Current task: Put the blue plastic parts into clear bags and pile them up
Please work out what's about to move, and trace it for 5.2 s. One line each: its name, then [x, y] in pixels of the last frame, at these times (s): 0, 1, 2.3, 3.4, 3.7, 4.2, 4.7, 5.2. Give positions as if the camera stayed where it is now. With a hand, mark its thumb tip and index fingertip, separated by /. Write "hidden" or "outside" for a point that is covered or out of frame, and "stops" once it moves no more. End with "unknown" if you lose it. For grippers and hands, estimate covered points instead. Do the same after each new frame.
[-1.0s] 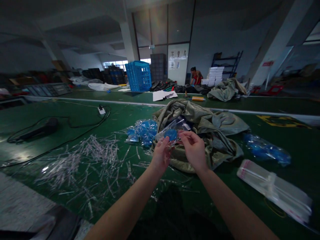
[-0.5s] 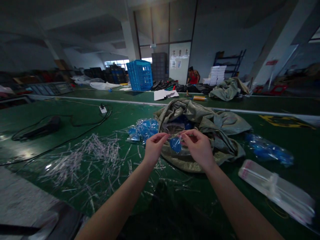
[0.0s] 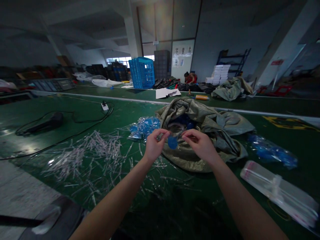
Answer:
clear bag with blue plastic part: [173, 141] [172, 147] [173, 154] [173, 150] stops
left hand: [168, 133]/[169, 133] [165, 137]/[162, 138] [173, 141]/[174, 142] [166, 144]/[167, 143] [167, 144]/[168, 145] [169, 147]/[169, 147] [165, 137]/[165, 146] [170, 145]/[169, 148]
right hand: [184, 137]/[183, 138] [181, 138]/[181, 138] [175, 144]/[171, 142] [179, 139]/[179, 136] [179, 141]/[179, 139] [178, 147]/[180, 145] [183, 145]/[182, 146] [182, 146]/[181, 144]

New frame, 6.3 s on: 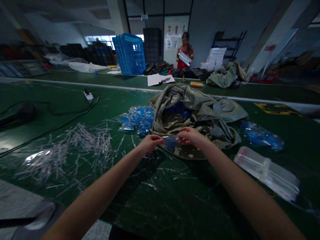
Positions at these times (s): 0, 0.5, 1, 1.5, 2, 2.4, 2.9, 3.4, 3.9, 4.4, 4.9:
clear bag with blue plastic part: [170, 143] [170, 142] [170, 142] [170, 143] [170, 143] [171, 142] [131, 122] hidden hidden hidden hidden
blue plastic part: hidden hidden hidden hidden hidden hidden hidden hidden [187, 114] [188, 136] [186, 136]
clear plastic bag: hidden hidden hidden hidden hidden hidden hidden hidden [257, 161] [246, 147] [189, 129]
left hand: [165, 140]/[164, 143] [164, 135]/[163, 140] [166, 144]/[163, 144] [166, 147]/[163, 145] [167, 146]/[166, 146] [167, 144]/[163, 144] [131, 115]/[131, 115] [175, 110]/[175, 110] [189, 113]/[186, 111] [192, 134]/[193, 129] [188, 131]/[186, 132]
right hand: [177, 137]/[179, 132] [178, 134]/[179, 132] [179, 141]/[182, 134] [180, 144]/[181, 137] [177, 144]/[178, 143] [179, 144]/[181, 143] [242, 161]/[245, 161] [253, 164]/[247, 166] [264, 160]/[262, 160] [253, 148]/[253, 149] [201, 118]/[199, 121]

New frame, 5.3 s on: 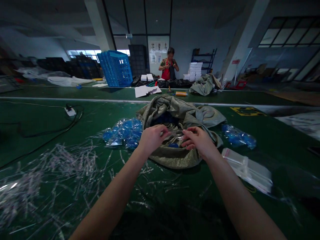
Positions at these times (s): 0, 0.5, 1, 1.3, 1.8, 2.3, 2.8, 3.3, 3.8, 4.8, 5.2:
blue plastic part: [173, 145] [173, 145] [173, 145] [173, 145] [173, 145] [173, 145] [173, 146] [168, 131] [168, 136] [172, 130] [175, 127]
clear plastic bag: [174, 138] [177, 138] [177, 138] [181, 137] [180, 134] [172, 133] [162, 131] [162, 130] [161, 131] [162, 125] [168, 121]
left hand: [169, 133]/[167, 134] [181, 144]/[174, 139] [174, 140]/[172, 142] [172, 136]/[170, 140] [172, 138]/[170, 143] [162, 131]/[161, 134] [158, 131]/[156, 131] [164, 134]/[161, 134] [163, 130]/[160, 134] [170, 133]/[167, 135] [174, 135]/[171, 136]
right hand: [183, 130]/[187, 130] [183, 138]/[184, 132] [180, 138]/[183, 129] [184, 140]/[186, 127] [184, 141]/[186, 126] [179, 138]/[177, 129] [175, 147]/[175, 145] [172, 132]/[172, 132] [170, 141]/[169, 134] [174, 136]/[181, 130] [176, 133]/[185, 125]

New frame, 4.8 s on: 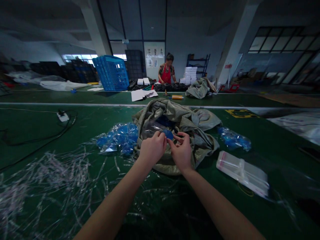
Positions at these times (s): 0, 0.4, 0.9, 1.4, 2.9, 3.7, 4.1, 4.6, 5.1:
blue plastic part: [168, 135] [170, 132] [174, 129] [173, 128] [167, 134] [159, 148] [159, 155] [159, 156] [156, 162]
clear plastic bag: [158, 130] [163, 125] [167, 122] [165, 125] [164, 131] [161, 139] [162, 146] [162, 148] [158, 156]
left hand: [166, 138]/[163, 140] [170, 140]/[167, 141] [170, 141]/[164, 146] [167, 148]/[170, 149] [163, 133]/[165, 133] [155, 136]/[156, 135] [158, 141]/[159, 141] [152, 141]/[152, 143] [150, 145]/[149, 144]
right hand: [170, 140]/[177, 134] [171, 138]/[181, 129] [177, 133]/[183, 130] [175, 134]/[189, 125] [175, 132]/[174, 133] [167, 140]/[167, 140] [169, 144]/[168, 145] [170, 144]/[170, 145] [165, 148]/[165, 147]

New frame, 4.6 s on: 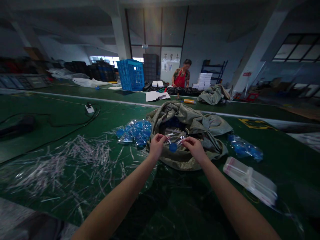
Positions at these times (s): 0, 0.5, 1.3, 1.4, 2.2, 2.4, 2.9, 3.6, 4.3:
blue plastic part: [173, 147] [168, 153] stops
clear plastic bag: [174, 143] [169, 150] stops
left hand: [166, 136]/[165, 138] [163, 140]/[162, 139] [175, 144]/[175, 145] [174, 143]/[174, 144] [139, 134]/[137, 132] [159, 144]/[160, 143] [149, 145]/[152, 146] [152, 146]/[153, 148] [164, 144]/[165, 145]
right hand: [181, 141]/[181, 142] [176, 144]/[176, 144] [175, 146]/[172, 145] [175, 146]/[171, 145] [176, 143]/[177, 144] [177, 143]/[177, 143] [177, 142]/[178, 142] [178, 143]/[178, 142] [177, 147]/[177, 147]

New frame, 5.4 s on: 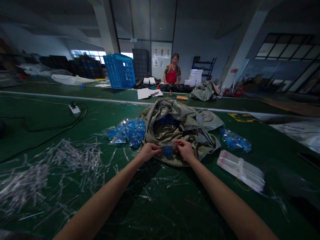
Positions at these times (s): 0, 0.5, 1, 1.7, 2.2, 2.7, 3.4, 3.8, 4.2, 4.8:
clear plastic bag: [167, 150] [166, 150] [166, 149] [167, 149] [168, 151] [169, 151] [169, 152] [166, 149] [162, 146] [164, 148]
left hand: [161, 151]/[161, 151] [151, 147]/[153, 145] [156, 138]/[156, 141] [162, 144]/[160, 145] [163, 148]/[161, 150] [162, 151]/[161, 153] [165, 152]/[163, 153] [163, 147]/[159, 149] [159, 145]/[154, 147] [159, 148]/[155, 148]
right hand: [175, 143]/[174, 143] [176, 143]/[174, 143] [176, 143]/[174, 142] [179, 140]/[179, 139] [177, 148]/[180, 143] [177, 154]/[179, 146] [175, 155]/[177, 148] [178, 148]/[179, 143] [169, 151]/[169, 150] [171, 148]/[171, 150]

